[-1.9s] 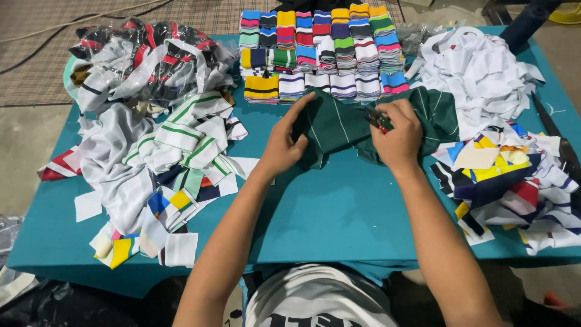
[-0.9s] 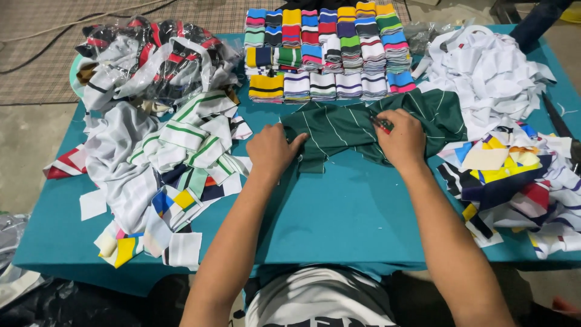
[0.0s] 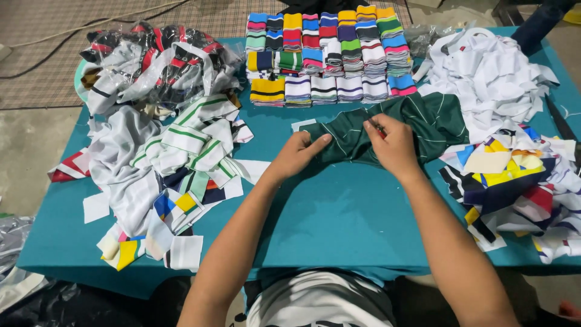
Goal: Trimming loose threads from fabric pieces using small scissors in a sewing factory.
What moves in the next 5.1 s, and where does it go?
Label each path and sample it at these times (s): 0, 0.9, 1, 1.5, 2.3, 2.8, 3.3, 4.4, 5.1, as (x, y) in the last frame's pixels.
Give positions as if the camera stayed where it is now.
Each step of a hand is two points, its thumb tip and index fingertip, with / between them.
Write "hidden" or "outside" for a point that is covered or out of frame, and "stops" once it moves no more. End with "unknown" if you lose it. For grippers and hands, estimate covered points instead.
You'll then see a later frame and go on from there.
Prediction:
small red-handled thread snips: (377, 126) (380, 123) (383, 128) (338, 157) (339, 149) (344, 150) stops
left hand: (331, 136)/(313, 158) (311, 123)/(304, 98) (318, 138)/(303, 95) (316, 133)/(293, 87) (331, 141)/(313, 94) (339, 147)/(317, 95) (343, 153)/(320, 97) (344, 163)/(331, 99) (340, 160)/(328, 98)
right hand: (367, 123)/(367, 131) (368, 123)/(366, 126) (365, 117)/(372, 114) (340, 137)/(329, 168) (340, 133)/(336, 161) (344, 134)/(339, 159) stops

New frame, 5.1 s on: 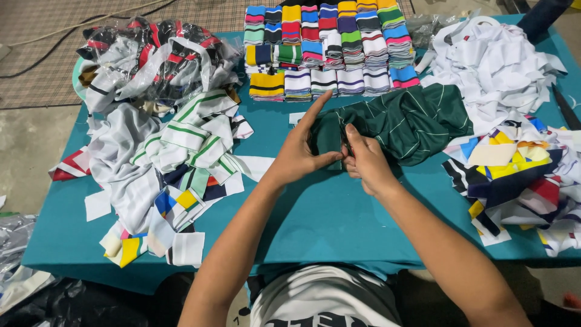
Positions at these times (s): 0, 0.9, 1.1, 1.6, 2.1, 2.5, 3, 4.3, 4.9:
dark green fabric with thin white stripes: (399, 123) (376, 120) (379, 122) (382, 120) (393, 122) stops
small red-handled thread snips: (346, 142) (404, 111) (404, 115) (387, 119) (343, 146) (346, 143) stops
left hand: (341, 154)/(328, 90) (301, 114)/(290, 80) (312, 125)/(308, 100) (309, 123)/(312, 95) (327, 138)/(313, 87) (335, 142)/(320, 91) (337, 142)/(319, 90) stops
right hand: (348, 124)/(342, 154) (393, 107)/(393, 97) (386, 112)/(386, 99) (366, 113)/(377, 104) (345, 126)/(334, 160) (347, 123)/(345, 154) (346, 125)/(344, 155) (350, 124)/(345, 157) (351, 124)/(346, 155)

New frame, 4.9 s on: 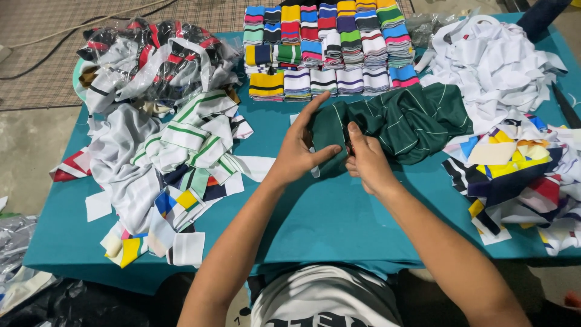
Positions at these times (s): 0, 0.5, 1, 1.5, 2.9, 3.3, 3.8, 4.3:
dark green fabric with thin white stripes: (399, 122) (401, 121) (401, 121) (401, 121) (389, 113) (392, 119) stops
small red-handled thread snips: (349, 143) (350, 144) (352, 144) (353, 144) (371, 127) (352, 142) (345, 150) (348, 147)
left hand: (340, 147)/(324, 90) (343, 153)/(329, 93) (346, 157)/(334, 92) (347, 160)/(337, 94) (308, 130)/(316, 112) (321, 129)/(309, 91) (327, 140)/(317, 90) (333, 145)/(326, 94)
right hand: (352, 124)/(347, 155) (352, 122)/(349, 156) (355, 121)/(349, 154) (355, 120)/(348, 153) (369, 135)/(367, 122) (356, 121)/(342, 148) (342, 121)/(339, 160) (345, 129)/(341, 153)

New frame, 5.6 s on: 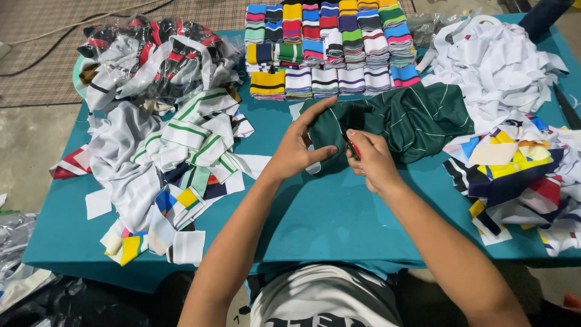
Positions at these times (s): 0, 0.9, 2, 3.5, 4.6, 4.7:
small red-handled thread snips: (351, 146) (353, 145) (380, 124) (345, 147) stops
left hand: (338, 148)/(333, 95) (341, 156)/(339, 100) (300, 116)/(308, 99) (332, 134)/(322, 96) (345, 143)/(333, 100) (343, 142)/(331, 99)
right hand: (347, 128)/(343, 151) (350, 128)/(347, 148) (363, 118)/(375, 113) (344, 126)/(337, 152) (347, 127)/(343, 148) (348, 126)/(345, 147)

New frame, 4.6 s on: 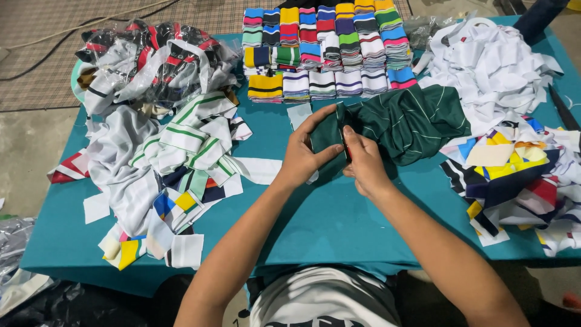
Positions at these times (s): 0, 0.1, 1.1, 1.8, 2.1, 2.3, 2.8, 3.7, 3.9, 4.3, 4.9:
small red-handled thread snips: (346, 147) (347, 147) (349, 145) (351, 145) (353, 145) (354, 144) (355, 143) (341, 146) (339, 149) (400, 127) (376, 126)
green and white fabric strip: hidden hidden hidden hidden hidden hidden hidden (312, 137) (311, 132) (308, 123) (344, 153)
left hand: (344, 146)/(332, 103) (342, 145)/(330, 102) (347, 150)/(335, 104) (349, 153)/(339, 107) (350, 155)/(340, 107) (351, 155)/(341, 107) (351, 156)/(341, 106) (313, 126)/(310, 99) (299, 116)/(296, 94) (233, 106)/(223, 94) (354, 174)/(349, 164)
right hand: (346, 129)/(342, 150) (348, 129)/(344, 150) (350, 128)/(346, 149) (352, 125)/(349, 149) (351, 122)/(347, 147) (352, 115)/(346, 142) (357, 123)/(350, 148) (314, 161)/(317, 142) (313, 168)/(329, 164) (376, 149)/(373, 148) (352, 138)/(351, 128)

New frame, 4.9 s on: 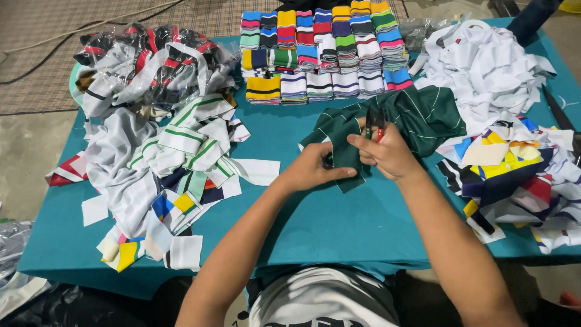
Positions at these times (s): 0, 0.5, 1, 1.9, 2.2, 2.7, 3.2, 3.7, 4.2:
dark green fabric with thin white stripes: (407, 118) (407, 118) (407, 118) (407, 118) (388, 123) (394, 121) (351, 129) (338, 141) (343, 130)
small red-handled thread snips: (375, 125) (400, 107) (362, 131) (371, 123) (360, 127) (394, 117) (377, 133) (412, 109) (403, 113)
green and white fabric strip: (343, 153) (344, 140) (329, 140) (226, 111) (184, 140) (195, 149) stops
left hand: (353, 174)/(348, 163) (323, 148)/(332, 134) (320, 137)/(331, 123) (215, 121)/(202, 94) (239, 136)/(221, 111) (318, 129)/(320, 126) (242, 104)/(253, 107) (275, 112)/(234, 86) (356, 170)/(354, 151)
right hand: (351, 138)/(350, 128) (376, 119)/(376, 109) (336, 146)/(337, 124) (348, 125)/(349, 123) (347, 134)/(354, 119) (383, 106)/(379, 107) (369, 141)/(370, 128) (384, 114)/(401, 102) (378, 119)/(377, 119)

